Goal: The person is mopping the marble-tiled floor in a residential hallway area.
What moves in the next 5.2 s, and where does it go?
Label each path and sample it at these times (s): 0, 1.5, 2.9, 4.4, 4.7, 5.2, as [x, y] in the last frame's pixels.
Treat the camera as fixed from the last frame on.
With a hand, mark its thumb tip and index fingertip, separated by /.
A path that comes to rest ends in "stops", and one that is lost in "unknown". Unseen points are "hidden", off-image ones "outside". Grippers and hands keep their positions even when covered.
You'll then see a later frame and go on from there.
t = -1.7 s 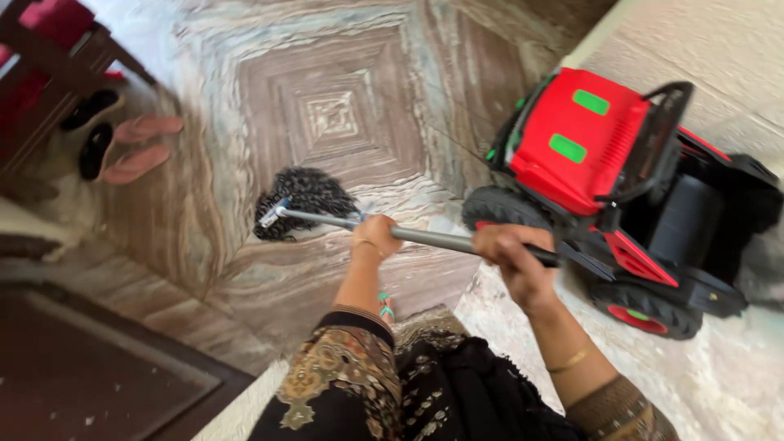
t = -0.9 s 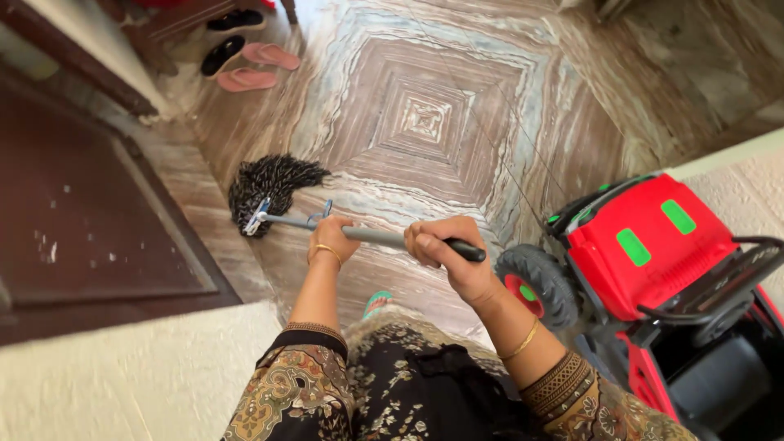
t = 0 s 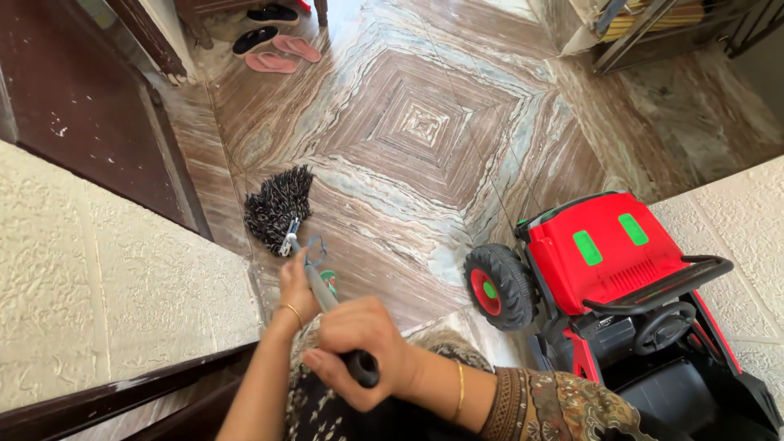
string mop with grey handle: [309, 267] [259, 108] [312, 183] [361, 420] [323, 391] outside
left hand: [328, 284]/[324, 255] [290, 154]/[291, 156] [329, 242]/[332, 192] [421, 357]/[422, 370] [369, 357]/[371, 362] [415, 394]/[415, 409]
right hand: [311, 360]/[346, 364] [267, 147]/[283, 153] [340, 230]/[350, 226] outside outside outside

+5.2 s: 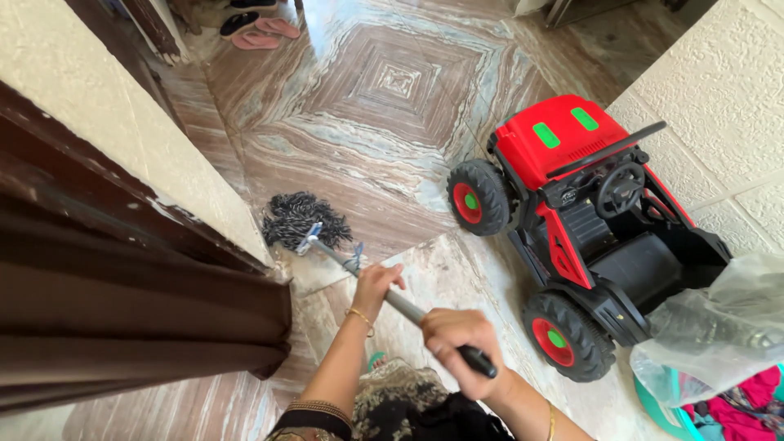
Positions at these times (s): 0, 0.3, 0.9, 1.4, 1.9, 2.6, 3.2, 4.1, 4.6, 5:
string mop with grey handle: [345, 262] [453, 294] [642, 388] [594, 349] [467, 248] [452, 173] [583, 314] [634, 333] [520, 232] [500, 183]
left hand: [395, 265]/[397, 283] [490, 284]/[482, 306] [663, 394]/[661, 393] [596, 343]/[577, 364] [477, 263]/[469, 279] [452, 277]/[440, 250] [612, 353]/[597, 347] [635, 362]/[617, 367] [522, 288]/[512, 286] [505, 232]/[495, 228]
right hand: [430, 353]/[444, 361] [592, 352]/[588, 387] outside outside [546, 345]/[562, 355] [467, 206]/[473, 213] [680, 395]/[694, 414] [714, 432]/outside [560, 321]/[569, 330] [529, 229]/[535, 238]

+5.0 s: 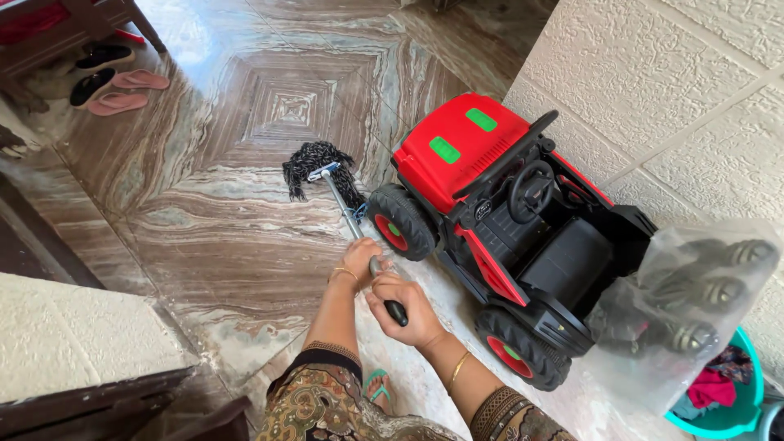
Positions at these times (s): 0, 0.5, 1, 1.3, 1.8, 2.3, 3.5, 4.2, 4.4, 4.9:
string mop with grey handle: [353, 225] [388, 262] outside outside outside outside [556, 398] [593, 371] [589, 364] [595, 377]
red and black ride-on toy car: [514, 230] [514, 230] [514, 230] [514, 230] [514, 230] [514, 230] [514, 230] [521, 224] [516, 227] [497, 203]
left hand: [388, 264]/[376, 262] [430, 300]/[424, 294] [633, 397]/[609, 391] [612, 432]/[588, 422] [520, 421]/[512, 409] [657, 428]/[648, 429] [631, 395]/[624, 380] [666, 378]/[645, 340] [654, 362]/[636, 329] [654, 369]/[650, 361]
right hand: [370, 300]/[380, 307] [439, 351]/[439, 352] outside outside outside outside [723, 338]/[717, 334] [679, 304]/[636, 300] [676, 298]/[633, 297] [646, 265]/[600, 262]

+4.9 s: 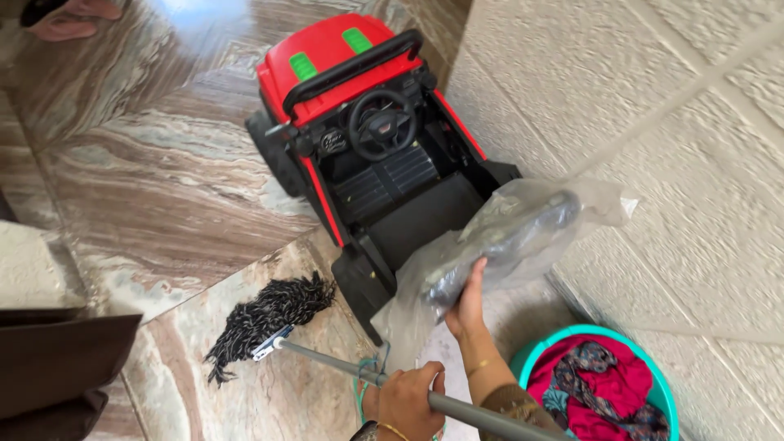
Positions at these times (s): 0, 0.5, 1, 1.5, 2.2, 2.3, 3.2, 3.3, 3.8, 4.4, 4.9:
string mop with grey handle: [365, 372] [336, 337] [344, 348] [377, 391] [640, 338] [696, 354] [550, 275] [521, 277] [454, 433] outside outside
red and black ride-on toy car: [392, 178] [354, 140] [374, 79] stops
left hand: [441, 380]/[440, 370] [397, 295]/[391, 288] [407, 311]/[401, 297] [431, 340]/[425, 345] [653, 335]/[652, 335] [697, 354]/[697, 355] [545, 307]/[536, 299] [531, 295]/[519, 295] [493, 372]/[484, 372] [543, 398]/[529, 391] [773, 397]/[755, 391]
right hand: [485, 260]/[448, 251] [432, 188]/[398, 189] [485, 162]/[412, 146] [701, 346]/[656, 376] outside outside outside outside outside outside outside

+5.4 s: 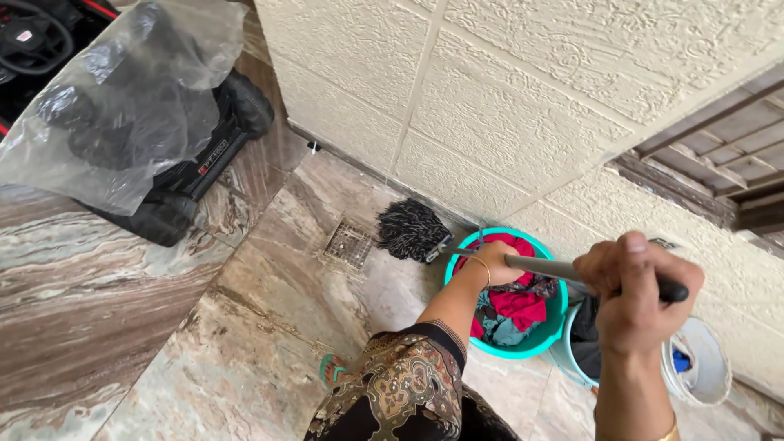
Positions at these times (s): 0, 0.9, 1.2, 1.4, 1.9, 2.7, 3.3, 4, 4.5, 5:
string mop with grey handle: [466, 252] [340, 221] [239, 223] [172, 244] [56, 413] [239, 367] [414, 301] [234, 435] outside outside
left hand: [523, 266]/[515, 268] [397, 253]/[393, 251] [305, 254]/[301, 250] [263, 259]/[258, 257] [190, 339]/[188, 339] [336, 318]/[330, 312] [463, 294]/[457, 286] [326, 371]/[324, 359] outside outside
right hand: [640, 237]/[613, 288] [442, 280]/[438, 299] [274, 283]/[299, 302] [197, 296]/[239, 313] [62, 342]/[131, 358] [344, 375]/[364, 408] [497, 367]/[494, 393] [409, 338]/[423, 368] outside outside

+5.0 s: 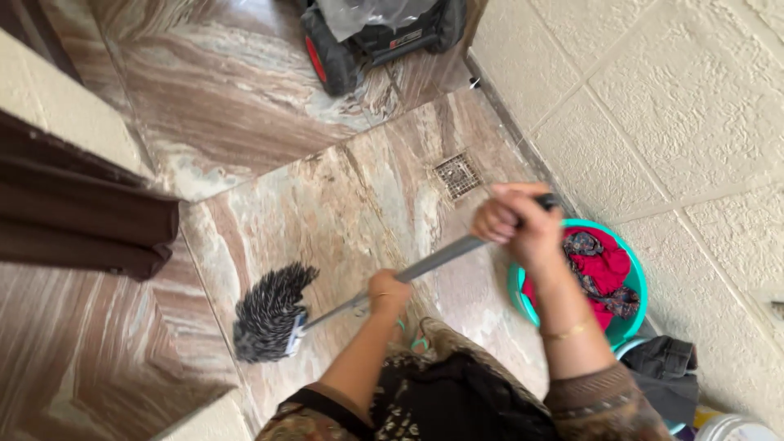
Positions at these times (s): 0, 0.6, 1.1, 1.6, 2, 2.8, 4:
string mop with grey handle: [358, 300] [570, 246] [686, 205] [665, 224] [493, 168] [204, 204] [492, 168]
left hand: [408, 278]/[400, 275] [608, 260]/[598, 264] [669, 243]/[662, 240] [726, 268]/[717, 262] [531, 205]/[523, 199] [280, 200]/[275, 195] [527, 179]/[523, 173]
right hand: [504, 187]/[520, 221] outside outside outside [759, 174]/[734, 212] [262, 119]/[303, 142] [747, 87]/[740, 134]

